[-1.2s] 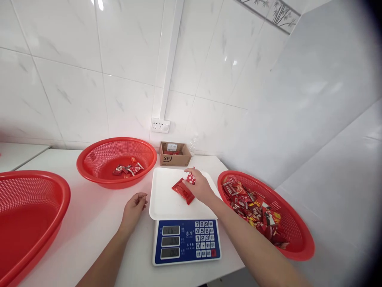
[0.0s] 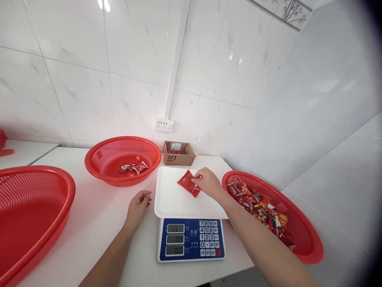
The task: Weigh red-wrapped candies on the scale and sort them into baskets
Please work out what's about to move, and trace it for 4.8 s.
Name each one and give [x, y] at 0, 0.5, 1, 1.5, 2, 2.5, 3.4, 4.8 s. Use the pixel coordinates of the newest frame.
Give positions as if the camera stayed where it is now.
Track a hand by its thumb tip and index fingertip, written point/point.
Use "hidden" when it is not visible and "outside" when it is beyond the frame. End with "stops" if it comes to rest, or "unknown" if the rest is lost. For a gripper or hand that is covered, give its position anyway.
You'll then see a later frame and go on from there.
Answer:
large red and yellow snack packet: [189, 183] [185, 192] [182, 191] [184, 192] [177, 185] [180, 186] stops
red candy packet with white dots: hidden hidden [190, 200] [212, 200] [212, 200] [204, 196] [196, 192] [196, 192]
right hand: [193, 179]/[193, 182] [187, 183]/[192, 189] [181, 190]/[185, 195] [193, 192]/[193, 178] [176, 193]/[178, 179] [204, 195]/[197, 189] unknown

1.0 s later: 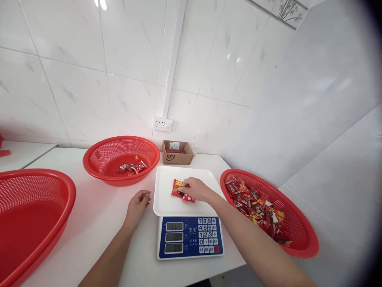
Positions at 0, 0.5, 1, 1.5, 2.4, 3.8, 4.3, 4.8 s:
red candy packet with white dots: [188, 198] [210, 198] [210, 198] [203, 195] [195, 190] stops
right hand: [180, 189]/[184, 194] [192, 191]/[192, 177] [175, 192]/[177, 178] [203, 194]/[196, 187] unknown

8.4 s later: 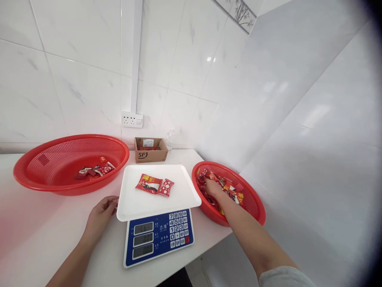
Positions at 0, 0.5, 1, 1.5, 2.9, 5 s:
slim red candy with white logo: hidden hidden [166, 169] [157, 177] stops

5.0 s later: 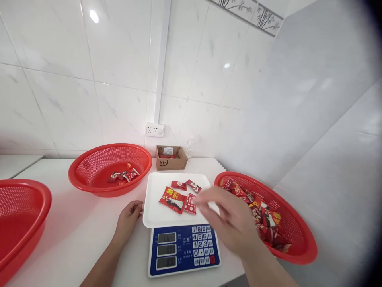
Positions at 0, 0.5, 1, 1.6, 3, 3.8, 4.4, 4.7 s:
small red and gold candy: hidden hidden hidden hidden [220, 182] [184, 187] stops
left hand: [144, 203]/[145, 205] [143, 204]/[144, 204] [143, 204]/[144, 205] [145, 205]/[145, 204] [145, 204]/[144, 203] [143, 203]/[143, 204] [142, 202]/[142, 203] [136, 199]/[136, 199]

